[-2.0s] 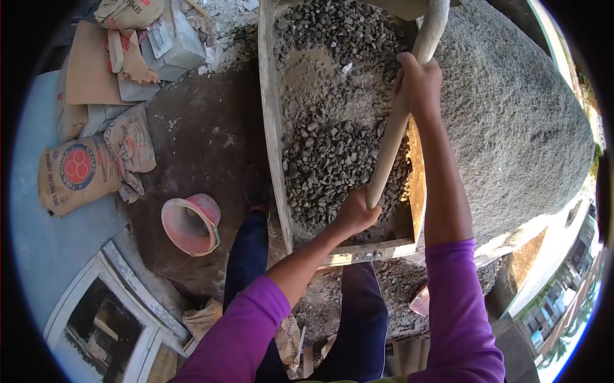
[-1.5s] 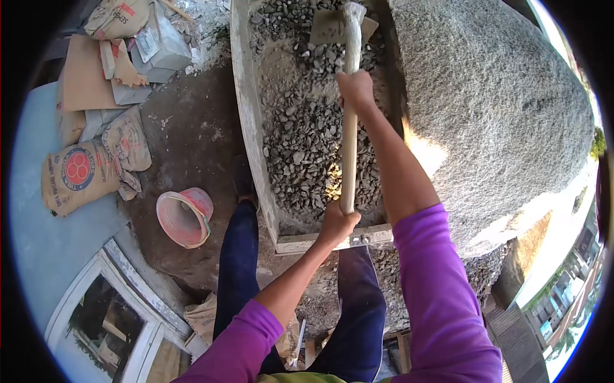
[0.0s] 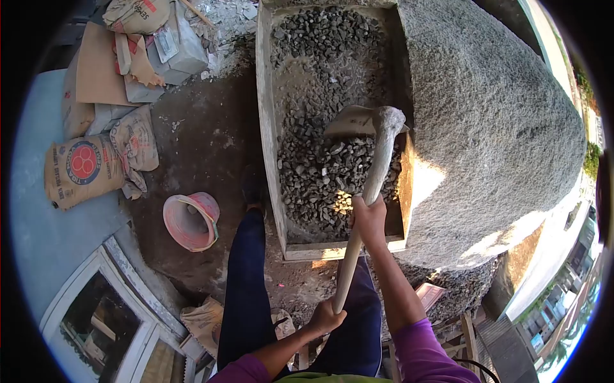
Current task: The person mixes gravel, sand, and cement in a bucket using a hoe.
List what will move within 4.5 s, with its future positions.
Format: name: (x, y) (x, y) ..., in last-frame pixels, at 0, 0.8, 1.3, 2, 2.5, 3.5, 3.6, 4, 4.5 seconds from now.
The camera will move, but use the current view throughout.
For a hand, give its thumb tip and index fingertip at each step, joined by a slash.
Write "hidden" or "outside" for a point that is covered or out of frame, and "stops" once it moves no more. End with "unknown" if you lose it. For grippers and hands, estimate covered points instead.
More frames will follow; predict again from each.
hoe with a wooden handle: (374, 182) (316, 125) (383, 111) (332, 149) (375, 79) (381, 81) (378, 77) (382, 127) (373, 197)
left hand: (343, 310)/(341, 306) (343, 248)/(340, 246) (336, 256)/(335, 248) (354, 280)/(350, 279) (364, 196)/(359, 195) (377, 223)/(374, 219) (387, 185)/(383, 184) (394, 237)/(390, 236) (345, 340)/(342, 336)
right hand: (356, 193)/(360, 193) (308, 127)/(318, 125) (358, 117)/(364, 122) (324, 156)/(332, 159) (368, 61)/(372, 68) (366, 76)/(375, 79) (367, 58)/(372, 71) (370, 116)/(375, 122) (357, 213)/(362, 212)

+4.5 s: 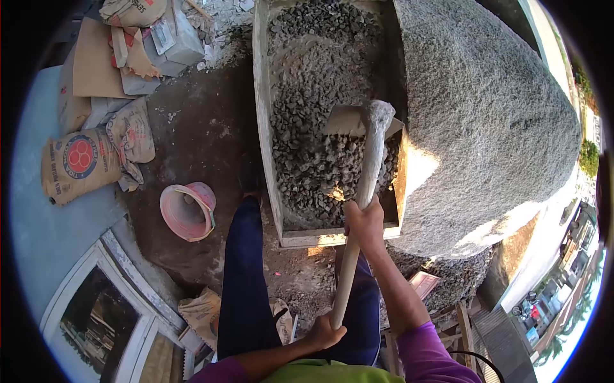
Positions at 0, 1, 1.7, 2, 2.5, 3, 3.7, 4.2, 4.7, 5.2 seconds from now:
hoe with a wooden handle: (367, 182) (365, 172) (347, 78) (341, 126) (378, 129) (298, 117) (357, 89) (301, 120) (377, 122) (296, 81)
left hand: (342, 325)/(339, 321) (354, 297)/(350, 296) (333, 174)/(330, 174) (344, 246)/(341, 245) (327, 288)/(324, 277) (320, 230)/(316, 227) (326, 248)/(324, 237) (330, 240)/(326, 236) (329, 290)/(328, 275) (314, 195)/(309, 193)
right hand: (352, 196)/(357, 197) (354, 175)/(363, 176) (339, 63)/(341, 71) (333, 119)/(338, 126) (352, 143)/(356, 149) (290, 109)/(300, 112) (335, 97)/(340, 103) (292, 119)/(302, 121) (349, 140)/(353, 145) (284, 75)/(289, 81)

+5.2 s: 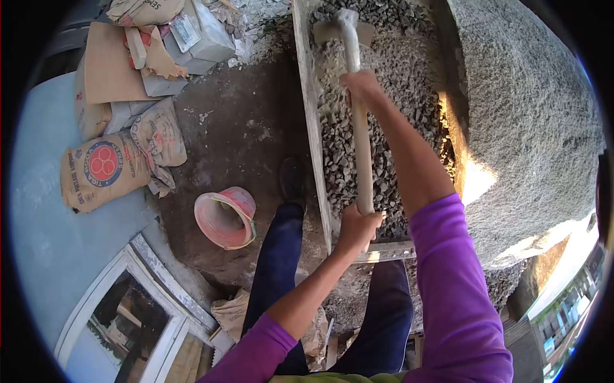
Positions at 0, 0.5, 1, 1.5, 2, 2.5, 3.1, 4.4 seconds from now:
hoe with a wooden handle: (356, 84) (431, 191) (424, 85) (438, 208) (330, 267) (149, 251) (115, 266) hidden
left hand: (377, 219)/(372, 217) (409, 345)/(408, 334) (425, 200)/(420, 198) (377, 333)/(376, 327) (202, 374)/(198, 360) (147, 298)/(147, 299) (110, 299)/(110, 295) unknown
right hand: (338, 75)/(344, 82) (416, 215)/(419, 220) (410, 69)/(413, 79) (419, 222)/(421, 231) (398, 346)/(393, 318) (392, 378)/(388, 376) (351, 361)/(349, 354) (328, 287)/(321, 285)

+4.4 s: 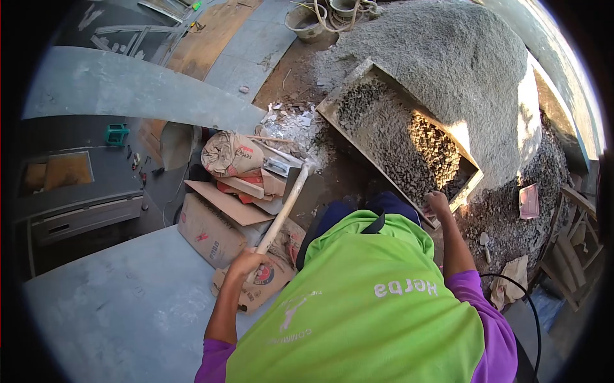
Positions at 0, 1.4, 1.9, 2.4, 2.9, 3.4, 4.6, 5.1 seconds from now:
hoe with a wooden handle: (288, 207) (395, 122) (399, 106) (361, 86) (360, 114) (358, 91) (379, 86) (371, 89)
left hand: (267, 261)/(267, 260) (325, 106)/(327, 101) (341, 76)/(343, 76) (301, 56)/(303, 56) (319, 84)/(319, 84) (332, 55)/(331, 53) (339, 60)/(339, 60) (336, 81)/(334, 77)
right hand: (426, 195)/(425, 199) (418, 128)/(412, 133) (417, 118)/(412, 122) (369, 89)/(366, 90) (370, 123)/(365, 123) (364, 105)/(361, 104) (391, 96)/(387, 97) (378, 91)/(374, 91)

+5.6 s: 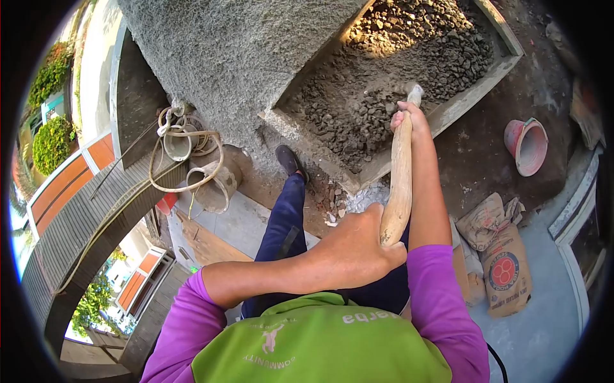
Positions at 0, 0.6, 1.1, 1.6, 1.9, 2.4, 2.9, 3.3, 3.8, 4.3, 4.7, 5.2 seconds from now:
hoe with a wooden handle: (402, 148) (411, 109) (316, 114) (348, 145) (390, 160) (396, 112) (349, 117) (347, 148) (395, 148) (383, 109) (397, 134) (355, 158)
left hand: (398, 250)/(376, 235) (328, 196)/(331, 186) (289, 199)/(288, 195) (357, 232)/(343, 222) (387, 283)/(368, 262) (320, 202)/(322, 191) (349, 222)/(346, 221) (350, 234)/(344, 234) (432, 244)/(412, 237) (296, 195)/(299, 188) (331, 222)/(333, 215) (316, 233)/(312, 229)
right hand: (398, 102)/(401, 107) (398, 85)/(397, 93) (319, 87)/(322, 92) (341, 108)/(341, 112) (384, 102)/(388, 109) (392, 86)/(395, 93) (343, 99)/(348, 104) (343, 128)/(344, 132) (376, 109)/(379, 111) (374, 93)/(374, 98) (397, 107)/(400, 119) (362, 132)/(360, 136)

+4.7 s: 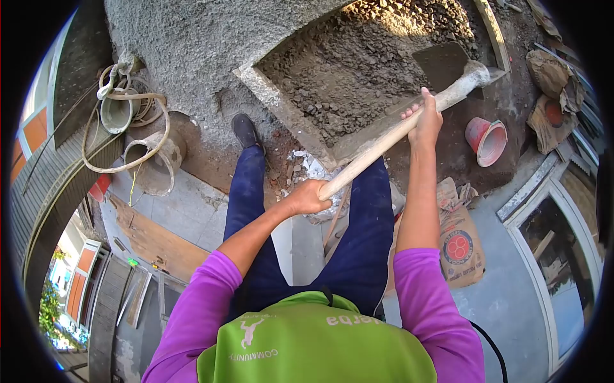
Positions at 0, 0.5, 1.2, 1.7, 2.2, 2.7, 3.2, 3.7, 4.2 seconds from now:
hoe with a wooden handle: (417, 117) (352, 133) (451, 147) (451, 109) (369, 112) (361, 133) (445, 147) (438, 100) (326, 92)
left hand: (327, 203)/(325, 195) (318, 217)/(308, 213) (485, 263)/(462, 245) (337, 165)/(339, 156) (314, 196)/(310, 193) (347, 219)/(332, 217) (495, 251)/(467, 236) (299, 162)/(302, 153) (287, 198)/(280, 192)
right hand: (423, 91)/(421, 103) (352, 107)/(349, 111) (424, 91)/(423, 96) (458, 84)/(454, 88) (369, 88)/(367, 93) (353, 111)/(349, 115) (411, 98)/(412, 104) (445, 76)/(442, 79) (324, 70)/(322, 75)

